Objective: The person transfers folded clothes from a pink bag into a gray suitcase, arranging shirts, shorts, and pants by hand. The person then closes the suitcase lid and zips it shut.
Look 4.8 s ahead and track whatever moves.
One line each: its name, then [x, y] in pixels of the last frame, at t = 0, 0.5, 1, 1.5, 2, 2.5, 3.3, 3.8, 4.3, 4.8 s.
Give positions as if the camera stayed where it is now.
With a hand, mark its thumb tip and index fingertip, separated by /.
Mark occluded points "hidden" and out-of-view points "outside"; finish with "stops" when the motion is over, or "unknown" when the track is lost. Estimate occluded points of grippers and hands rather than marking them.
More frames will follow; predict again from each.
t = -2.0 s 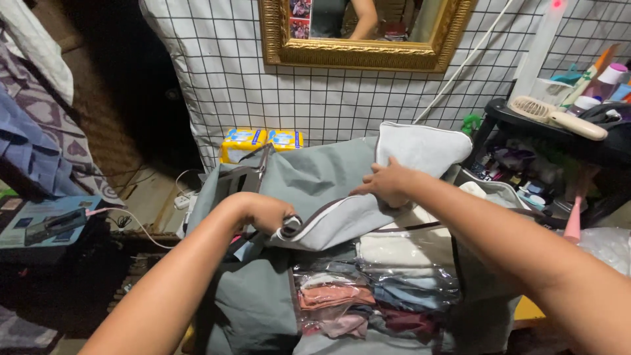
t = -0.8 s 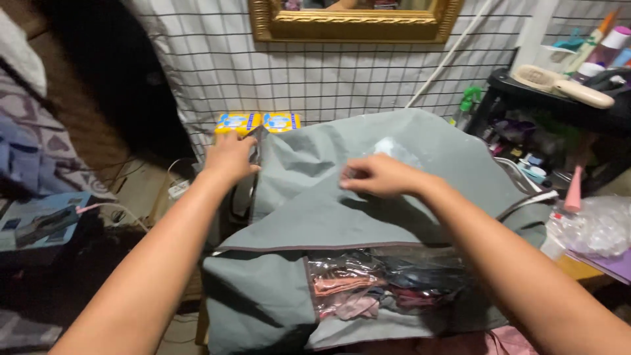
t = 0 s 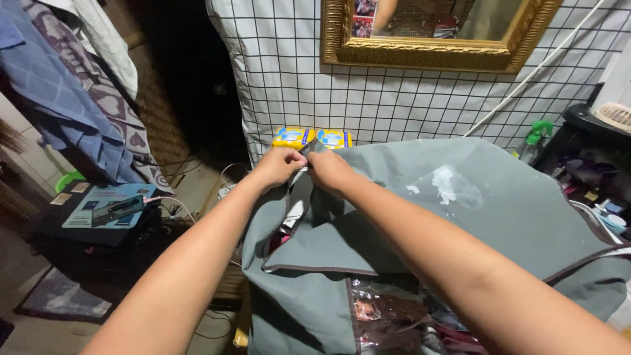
gray fabric suitcase with clear window: [424, 254] [420, 249] [422, 252] [430, 253] [437, 254] [443, 259] [466, 282] [478, 286] stops
left hand: [303, 164]/[303, 164] [303, 173]/[303, 177] [301, 175]/[301, 177] [280, 135]/[285, 143] [299, 173]/[293, 180] [275, 149]/[265, 163] [265, 184]/[272, 206] [306, 213]/[299, 224] [308, 226]/[300, 236] [328, 233]/[299, 244]
right hand: [311, 171]/[313, 166] [311, 184]/[316, 182] [302, 173]/[308, 170] [288, 228]/[296, 223] [292, 184]/[298, 178] [300, 268]/[298, 256] [309, 267]/[315, 260] [310, 236]/[333, 229] [305, 266]/[321, 282] [329, 261]/[325, 260]

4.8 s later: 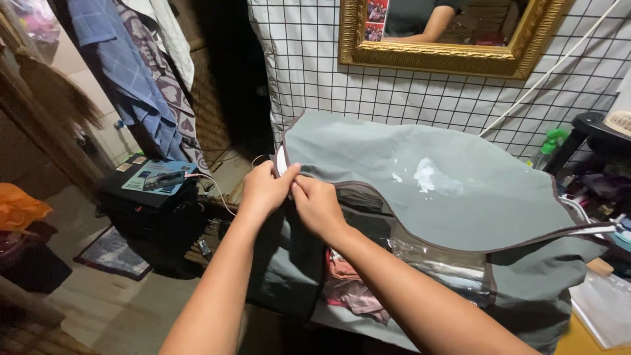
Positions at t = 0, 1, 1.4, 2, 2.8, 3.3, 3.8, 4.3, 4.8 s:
gray fabric suitcase with clear window: [416, 225] [401, 222] [402, 220] [401, 219] [401, 220] [403, 221] [409, 221] [405, 221] [396, 221]
left hand: [299, 169]/[278, 178] [283, 161]/[282, 170] [274, 156]/[278, 165] [283, 154]/[265, 163] [269, 145]/[272, 159] [280, 152]/[282, 165] [286, 152]/[281, 160] [277, 151]/[274, 156] [264, 146]/[258, 142]
right hand: [292, 183]/[291, 185] [283, 188]/[291, 186] [270, 177]/[280, 174] [271, 182]/[281, 178] [268, 159]/[277, 158] [274, 167]/[290, 172] [286, 166]/[289, 171] [284, 170]/[291, 175] [285, 168]/[294, 176]

